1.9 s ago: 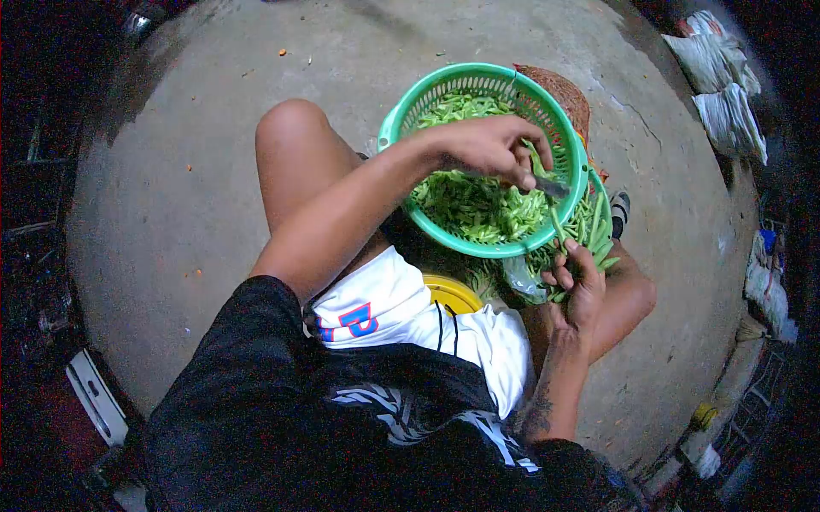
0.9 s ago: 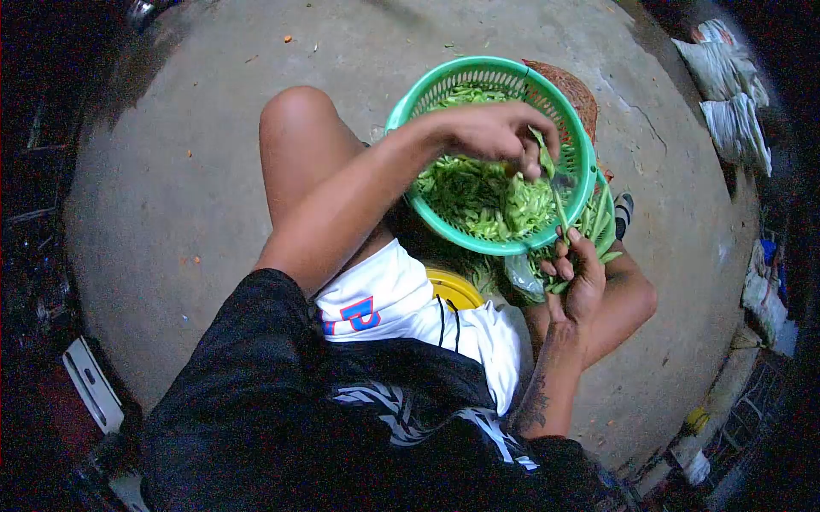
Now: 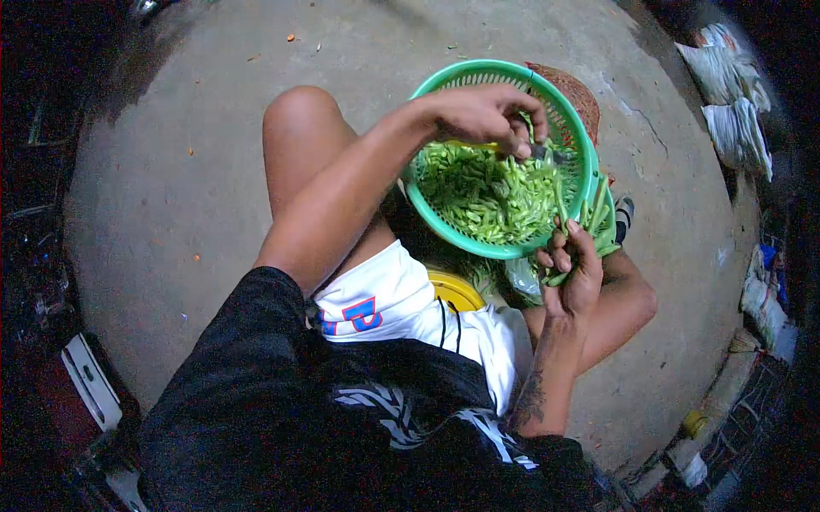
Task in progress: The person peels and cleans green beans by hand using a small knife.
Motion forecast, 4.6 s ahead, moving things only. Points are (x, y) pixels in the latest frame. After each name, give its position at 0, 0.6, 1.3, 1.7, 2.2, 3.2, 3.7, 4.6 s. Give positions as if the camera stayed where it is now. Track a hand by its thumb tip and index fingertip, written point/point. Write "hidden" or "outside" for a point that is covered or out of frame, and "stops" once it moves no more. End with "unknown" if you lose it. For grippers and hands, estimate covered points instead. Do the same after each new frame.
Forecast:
small knife with yellow handle: (537, 152) (542, 174) (550, 199) (548, 205) (537, 185) (546, 170) (540, 155) (531, 142)
left hand: (531, 165)/(544, 151) (536, 181)/(551, 166) (538, 202)/(556, 188) (532, 211)/(555, 194) (528, 199)/(551, 187) (537, 178)/(554, 162) (531, 164)/(547, 151) (523, 155)/(534, 141)
right hand: (578, 222)/(564, 218) (573, 220)/(560, 220) (566, 214)/(561, 210) (565, 214)/(561, 207) (560, 219)/(556, 207) (546, 210)/(548, 211) (557, 227)/(553, 225) (559, 239)/(569, 235)

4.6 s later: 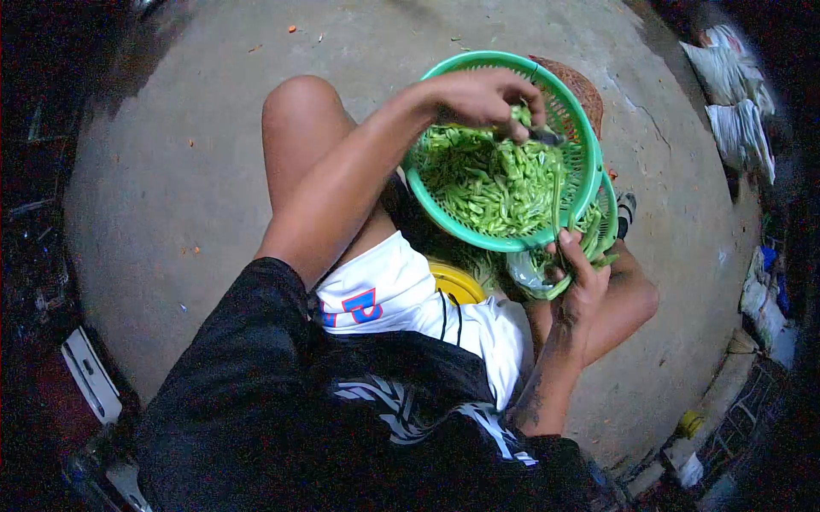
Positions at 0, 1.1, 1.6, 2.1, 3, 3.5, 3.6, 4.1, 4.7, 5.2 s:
small knife with yellow handle: (536, 134) (540, 142) (545, 176) (547, 184) (543, 155) (550, 191) (547, 163) (550, 185) (540, 157) (544, 149)
left hand: (527, 147)/(539, 133) (528, 158)/(544, 144) (534, 183)/(554, 164) (536, 191)/(556, 172) (532, 167)/(553, 151) (538, 197)/(562, 183) (535, 173)/(557, 159) (540, 189)/(563, 175) (534, 169)/(555, 157) (530, 153)/(544, 145)
right hand: (563, 233)/(573, 229) (566, 223)/(575, 221) (567, 216)/(579, 212) (571, 214)/(574, 209) (580, 222)/(571, 219) (576, 213)/(568, 207) (578, 215)/(570, 208) (573, 213)/(563, 206) (575, 212)/(563, 206) (569, 198)/(554, 181)

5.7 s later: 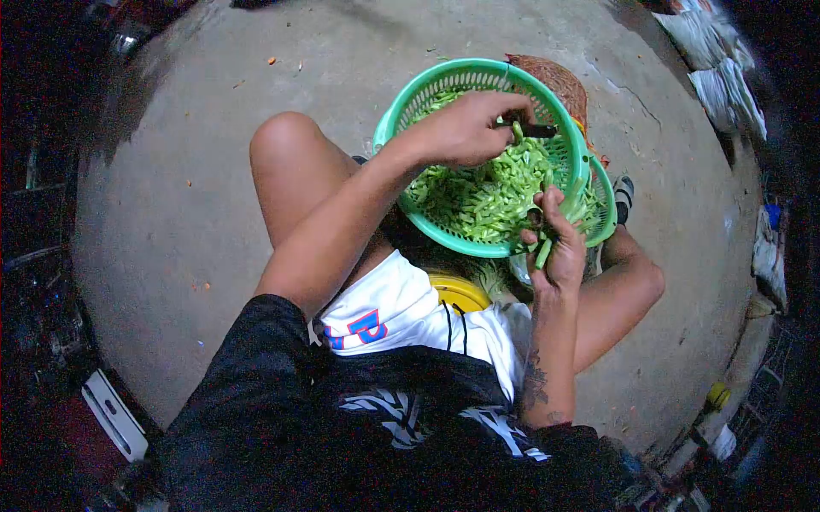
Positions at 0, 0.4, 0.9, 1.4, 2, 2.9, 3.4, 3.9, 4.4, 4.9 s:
small knife with yellow handle: (530, 131) (510, 138) (534, 168) (533, 181) (519, 156) (523, 175) (515, 157) (519, 164) (518, 164) (525, 183)
left hand: (515, 136)/(526, 124) (507, 143)/(495, 132) (529, 170)/(539, 160) (526, 182)/(540, 167) (514, 165)/(528, 155) (517, 180)/(532, 165) (511, 164)/(524, 152) (510, 169)/(527, 157) (515, 168)/(529, 160) (516, 186)/(532, 171)
right hand: (553, 194)/(548, 189) (547, 197)/(552, 195) (559, 215)/(551, 213) (561, 222)/(556, 220) (560, 215)/(555, 213) (552, 204)/(548, 204) (553, 206)/(549, 206) (546, 198)/(540, 199) (543, 216)/(531, 210) (546, 214)/(540, 206)

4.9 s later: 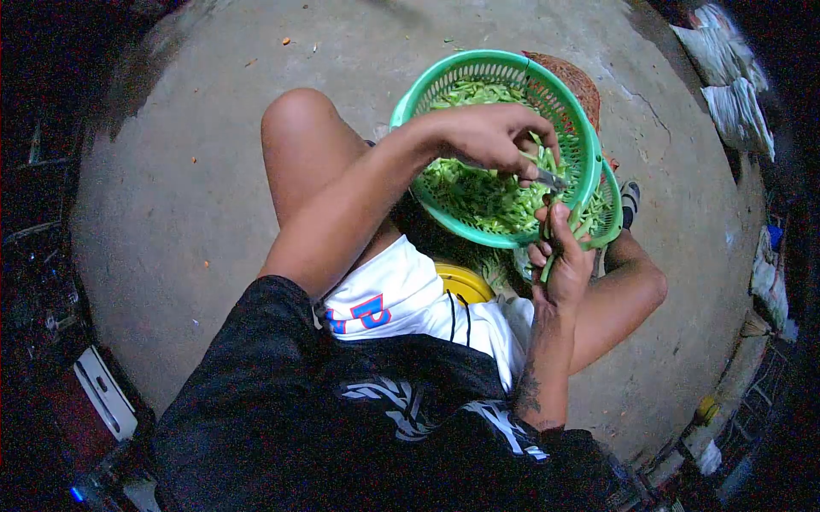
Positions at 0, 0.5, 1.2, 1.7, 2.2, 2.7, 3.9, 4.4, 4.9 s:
small knife with yellow handle: (542, 175) (537, 162) (539, 167) (537, 160) (538, 157) (534, 160) (535, 173) (534, 192) (534, 169)
left hand: (534, 177)/(550, 164) (532, 166)/(549, 155) (531, 177)/(550, 163) (528, 165)/(548, 154) (532, 163)/(548, 155) (531, 166)/(551, 154) (526, 176)/(549, 166) (522, 190)/(546, 183) (527, 175)/(548, 159)
right hand: (561, 208)/(555, 200) (563, 206)/(558, 202) (566, 200)/(553, 196) (564, 206)/(547, 202) (559, 200)/(538, 195) (559, 209)/(544, 204) (556, 208)/(548, 199) (519, 204)/(514, 202) (564, 211)/(545, 206)

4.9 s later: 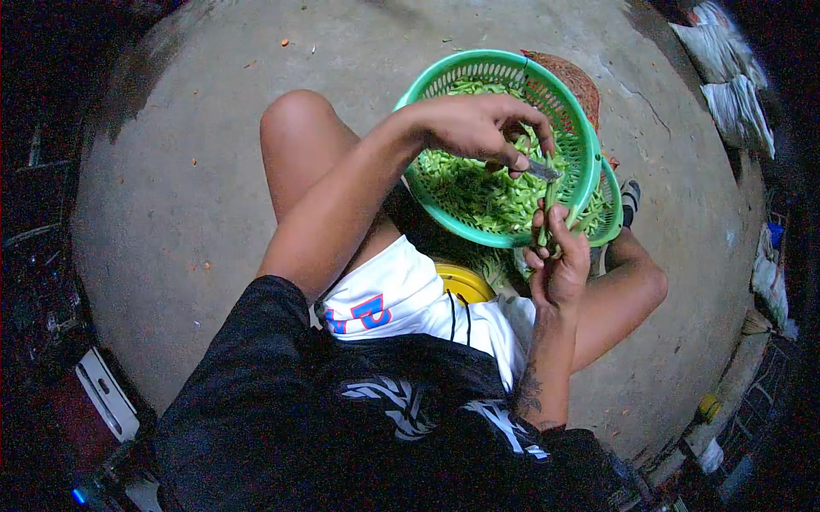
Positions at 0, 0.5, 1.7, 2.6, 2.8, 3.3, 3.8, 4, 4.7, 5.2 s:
small knife with yellow handle: (534, 168) (528, 141) (526, 141) (541, 185) (531, 144) (543, 184) (538, 166) (532, 148) (537, 164) (540, 177)
left hand: (527, 174)/(548, 158) (522, 152)/(541, 137) (519, 148)/(534, 134) (533, 185)/(553, 167) (523, 150)/(538, 136) (534, 187)/(556, 167) (529, 172)/(552, 159) (526, 151)/(542, 137) (526, 171)/(541, 164) (525, 176)/(545, 163)
right hand: (564, 210)/(545, 205) (559, 216)/(552, 212) (558, 214)/(551, 206) (562, 212)/(545, 204) (564, 212)/(551, 206) (560, 207)/(549, 203) (559, 205)/(549, 199) (569, 198)/(543, 175) (550, 212)/(526, 201) (556, 219)/(536, 212)

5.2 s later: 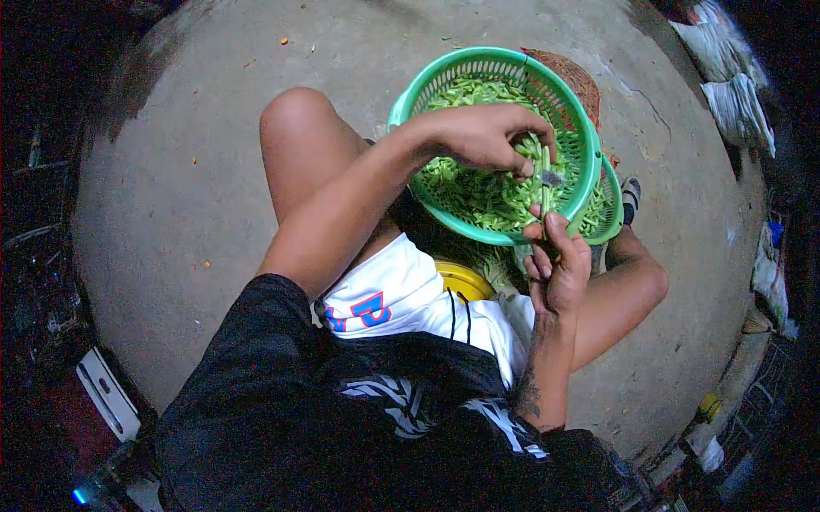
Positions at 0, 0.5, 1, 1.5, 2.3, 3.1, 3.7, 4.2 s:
small knife with yellow handle: (541, 174) (537, 156) (535, 148) (540, 177) (537, 164) (545, 186) (545, 179) (536, 150)
handful of green beans: (545, 215) (553, 215) (553, 209) (555, 202) (552, 205) (552, 209) (554, 209) (545, 223)
left hand: (526, 172)/(546, 160) (528, 166)/(549, 154) (530, 156)/(545, 141) (534, 181)/(547, 161) (533, 172)/(550, 160) (534, 187)/(552, 167) (532, 182)/(552, 163) (528, 150)/(547, 137)
right hand: (557, 216)/(538, 209) (566, 215)/(546, 210) (566, 211)/(547, 203) (569, 200)/(545, 193) (566, 208)/(544, 206) (564, 204)/(545, 199) (568, 202)/(552, 197) (573, 195)/(544, 178)

